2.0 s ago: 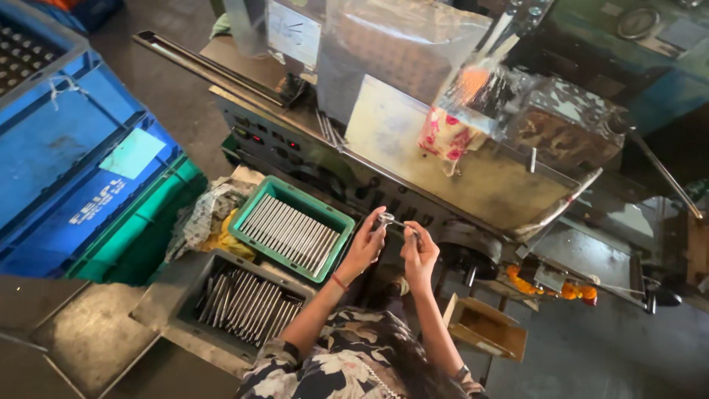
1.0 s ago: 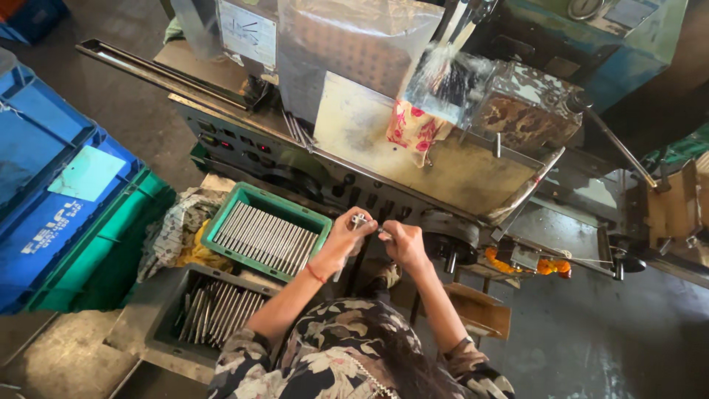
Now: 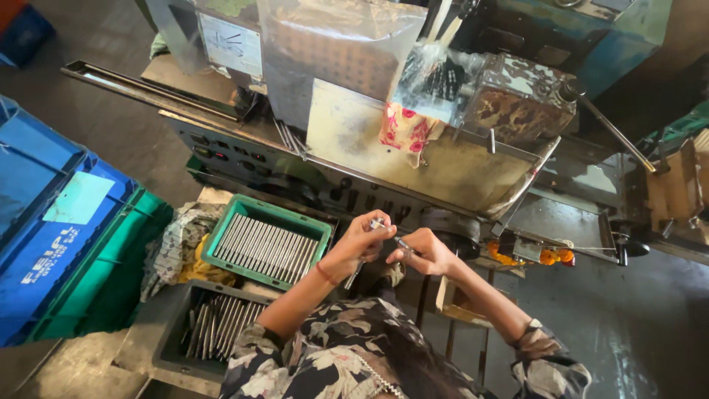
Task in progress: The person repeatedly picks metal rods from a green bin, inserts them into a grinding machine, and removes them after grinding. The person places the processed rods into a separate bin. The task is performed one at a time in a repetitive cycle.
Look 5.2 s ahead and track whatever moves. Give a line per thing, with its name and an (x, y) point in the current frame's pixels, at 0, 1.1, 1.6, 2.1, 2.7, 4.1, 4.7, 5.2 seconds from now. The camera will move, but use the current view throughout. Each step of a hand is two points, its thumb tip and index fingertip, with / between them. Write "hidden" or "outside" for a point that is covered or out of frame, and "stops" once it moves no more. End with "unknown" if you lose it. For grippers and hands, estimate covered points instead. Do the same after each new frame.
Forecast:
long steel tailstock lever: (616, 133) (616, 77) (617, 103) (621, 106) (611, 114) (617, 126) stops
steel rod: (361, 260) (456, 61) (461, 43) (468, 41) (455, 21) outside hidden hidden
steel rod: hidden hidden (449, 32) (451, 44) (438, 41) (361, 117) (306, 193) (294, 210)
small metal clamp collar: (377, 224) (459, 40) hidden hidden (442, 16) outside hidden hidden
small metal clamp collar: hidden hidden (446, 6) (457, 10) (442, 15) (370, 98) (305, 178) (287, 200)
small metal tightening key: (403, 245) hidden hidden hidden hidden hidden (328, 168) (305, 184)
left hand: (391, 229)/(385, 229) (471, 18)/(464, 25) (474, 5)/(464, 0) (477, 5)/(471, 4) (466, 4)/(445, 4) (383, 94)/(377, 105) (316, 166)/(318, 179) (298, 181)/(297, 202)
right hand: (398, 253)/(395, 261) (642, 76)/(639, 96) (656, 105)/(651, 123) (670, 100)/(662, 115) (667, 101)/(652, 116) (528, 174)/(521, 177) (328, 159)/(329, 171) (313, 177)/(305, 185)

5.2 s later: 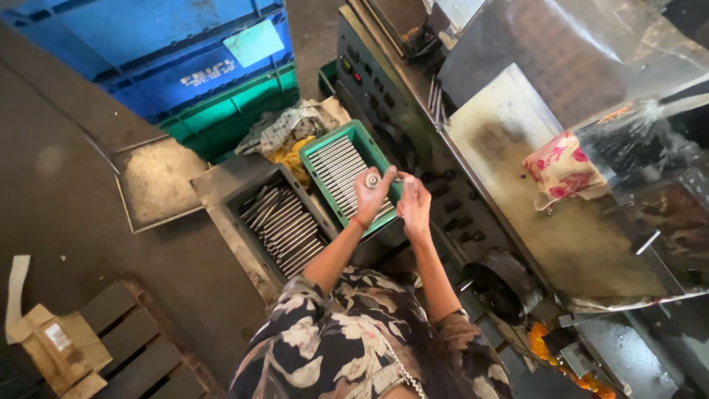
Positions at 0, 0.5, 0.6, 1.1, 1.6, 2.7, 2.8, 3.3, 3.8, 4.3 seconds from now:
steel rod: (371, 184) (388, 189) (393, 195) (370, 222) (359, 228) stops
steel rod: hidden hidden hidden hidden hidden (425, 267) (432, 295) (511, 392) outside outside
small metal clamp collar: (372, 180) (388, 179) (410, 170) (463, 249) (458, 258) (444, 261) (462, 277) (513, 388) outside outside
small metal tightening key: (399, 177) (408, 187) (429, 185) (478, 269) (475, 277) (462, 282) (477, 300) (520, 392) outside outside
left hand: (394, 170)/(379, 188) (399, 185)/(394, 187) (403, 198)/(394, 200) (376, 233)/(368, 209) (344, 229)/(329, 208) (440, 274)/(451, 255) (457, 289)/(465, 276) outside/(526, 395) outside outside
right hand: (410, 177)/(398, 177) (414, 179)/(412, 176) (432, 182)/(428, 181) (482, 270)/(483, 267) (476, 278)/(476, 274) (463, 286)/(462, 279) (478, 305)/(479, 298) (534, 386)/outside outside outside

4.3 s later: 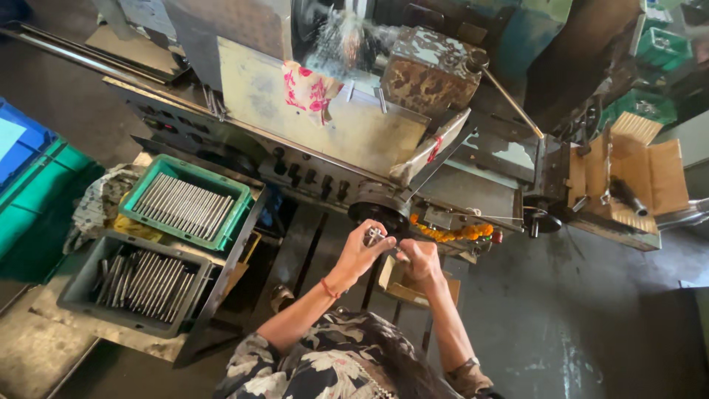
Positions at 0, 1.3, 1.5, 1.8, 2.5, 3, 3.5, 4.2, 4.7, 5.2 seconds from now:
long steel tailstock lever: (513, 103) (513, 103) (513, 103) (513, 103) (513, 103) (504, 96) (503, 98) (501, 94) (500, 93) (501, 87)
steel rod: (363, 250) (262, 212) (231, 200) (214, 176) (300, 73) (350, 15) (349, 24) (347, 25) (351, 18) outside
small metal clamp collar: (372, 235) (273, 176) (243, 166) (222, 144) (295, 60) hidden hidden hidden hidden outside
small metal tightening key: (399, 250) (303, 194) (278, 187) (246, 164) hidden hidden hidden hidden hidden hidden
left hand: (393, 242)/(384, 238) (286, 177)/(283, 181) (258, 166)/(253, 171) (232, 146)/(231, 149) (305, 68)/(304, 65) outside outside outside outside outside
right hand: (396, 252)/(401, 246) (297, 202)/(299, 215) (270, 187)/(279, 209) (234, 169)/(246, 181) (414, 86)/(413, 86) (516, 68)/(520, 86) (523, 75)/(519, 98) (524, 75)/(521, 95) (523, 79)/(520, 96) (529, 76)/(526, 89)

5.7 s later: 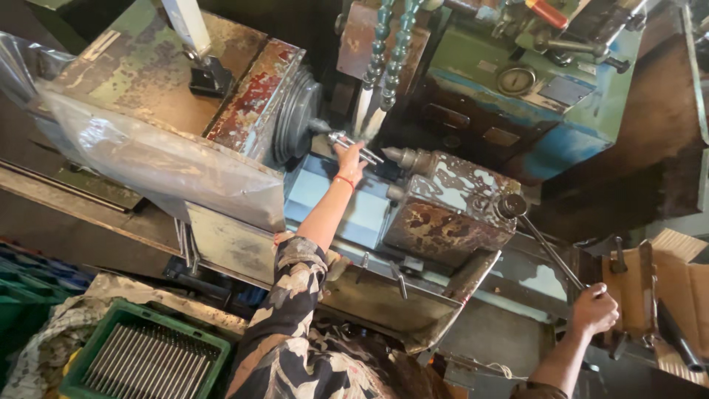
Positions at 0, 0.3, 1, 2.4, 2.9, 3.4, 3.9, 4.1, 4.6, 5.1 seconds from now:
long steel tailstock lever: (555, 256) (552, 258) (559, 272) stops
steel rod: (354, 153) (350, 145) (356, 139) (136, 398) outside (158, 382) (191, 393) (194, 395) outside outside
small metal clamp collar: (337, 140) (331, 136) (333, 120) outside outside outside outside outside outside outside
left hand: (364, 135)/(345, 128) (360, 131)/(338, 122) (362, 121)/(353, 123) outside outside outside outside outside outside outside
right hand: (606, 278)/(593, 290) (595, 281)/(589, 296) (492, 369)/(474, 369) outside outside outside outside outside outside outside

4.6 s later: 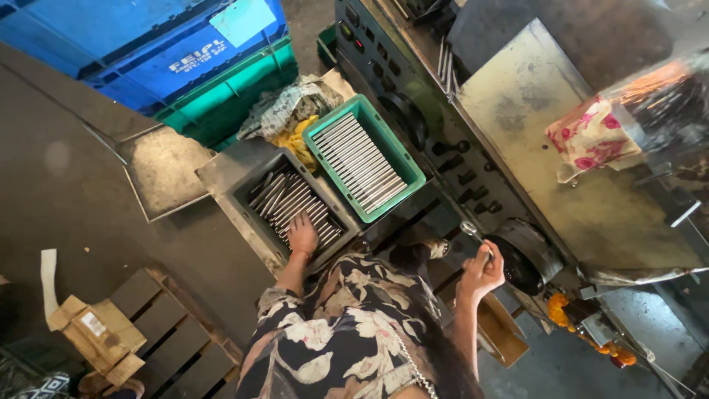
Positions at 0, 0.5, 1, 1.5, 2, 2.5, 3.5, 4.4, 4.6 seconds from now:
steel rod: hidden (305, 201) (489, 235) (542, 302) (551, 322) (568, 335) (607, 300) (578, 274) (562, 269)
small metal clamp collar: (469, 228) (462, 235) (510, 231) (541, 298) (589, 309) (603, 317) (624, 297) (621, 260) (602, 249)
small metal tightening key: (484, 246) (480, 251) (530, 253) (547, 304) (595, 332) (616, 340) (619, 323) (625, 295) (609, 279)
left hand: (314, 216)/(302, 195) (319, 203)/(314, 201) (499, 243)/(509, 219) (545, 323)/(560, 304) (608, 327)/(597, 317) (622, 334)/(611, 330) (644, 326)/(628, 309) (638, 278)/(628, 271) (614, 261)/(607, 259)
right hand: (484, 245)/(484, 241) (480, 253)/(480, 248) (530, 257)/(530, 249) (558, 297)/(546, 312) (596, 332)/(593, 327) (616, 341)/(619, 342) (617, 327)/(614, 312) (625, 300)/(593, 305) (603, 282)/(590, 294)

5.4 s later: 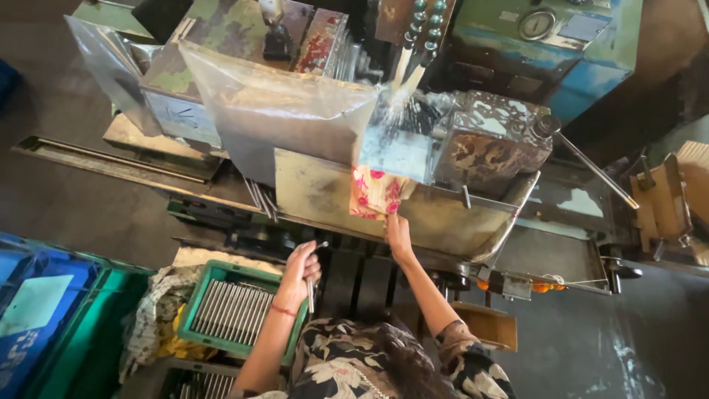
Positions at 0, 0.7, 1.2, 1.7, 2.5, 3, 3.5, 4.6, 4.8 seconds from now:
long steel tailstock lever: (597, 170) (597, 170) (588, 161) (588, 164) (592, 156) (586, 160) (595, 164) stops
steel rod: hidden hidden (413, 78) (411, 88) (413, 87) (404, 82) (415, 68) (236, 269) (242, 269)
steel rod: (310, 284) (410, 130) (405, 120) (406, 118) (407, 99) (399, 94) stops
small metal clamp collar: (315, 247) (425, 99) hidden hidden (401, 78) (392, 77) hidden (371, 83) (371, 83)
small metal clamp collar: hidden hidden (392, 70) (396, 76) (397, 78) (388, 77) (394, 53) (239, 266) (242, 265)
small metal tightening key: (389, 218) hidden hidden hidden hidden hidden hidden hidden (446, 255)
left hand: (312, 243)/(311, 245) (431, 88)/(425, 95) (417, 70)/(402, 70) (415, 74)/(409, 72) (422, 70)/(404, 68) (412, 63)/(391, 64) (414, 47)/(403, 53) (253, 263)/(238, 266) (260, 264)/(241, 262)
right hand: (390, 205)/(386, 220) (576, 151)/(576, 150) (625, 151)/(622, 171) (629, 158)/(624, 176) (636, 152)/(631, 170) (624, 162)/(621, 180) (611, 234)/(592, 244) (465, 256)/(459, 262) (441, 247)/(439, 251)

